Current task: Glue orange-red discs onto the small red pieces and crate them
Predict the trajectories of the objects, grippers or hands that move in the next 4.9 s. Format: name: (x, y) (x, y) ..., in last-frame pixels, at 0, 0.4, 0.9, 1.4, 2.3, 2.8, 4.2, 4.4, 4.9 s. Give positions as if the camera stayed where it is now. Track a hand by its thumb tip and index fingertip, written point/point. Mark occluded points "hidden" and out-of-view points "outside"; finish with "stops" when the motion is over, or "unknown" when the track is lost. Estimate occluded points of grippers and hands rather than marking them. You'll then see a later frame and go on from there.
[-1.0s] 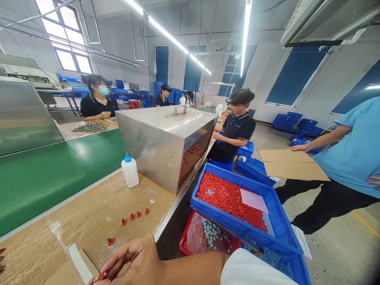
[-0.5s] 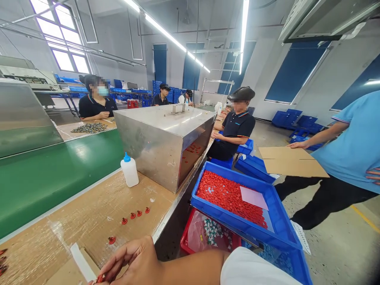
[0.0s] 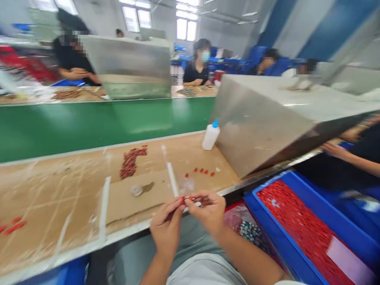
small red piece: (183, 200) (178, 202) (179, 201) (179, 201) (180, 201) (181, 201) (178, 205) (177, 205) (175, 206)
orange-red disc: hidden (188, 198) (188, 199) (188, 202) (189, 199) (189, 201) (178, 218) stops
left hand: (184, 207)/(182, 201) (180, 208)/(177, 203) (179, 209)/(177, 204) (178, 208)/(178, 205) (178, 208)/(178, 203) (179, 208)/(179, 204) (174, 217)/(175, 216) stops
right hand: (186, 202)/(190, 198) (182, 202)/(187, 197) (182, 202)/(187, 197) (182, 204)/(188, 200) (183, 204)/(189, 198) (183, 203)/(189, 200) (177, 213)/(175, 203) stops

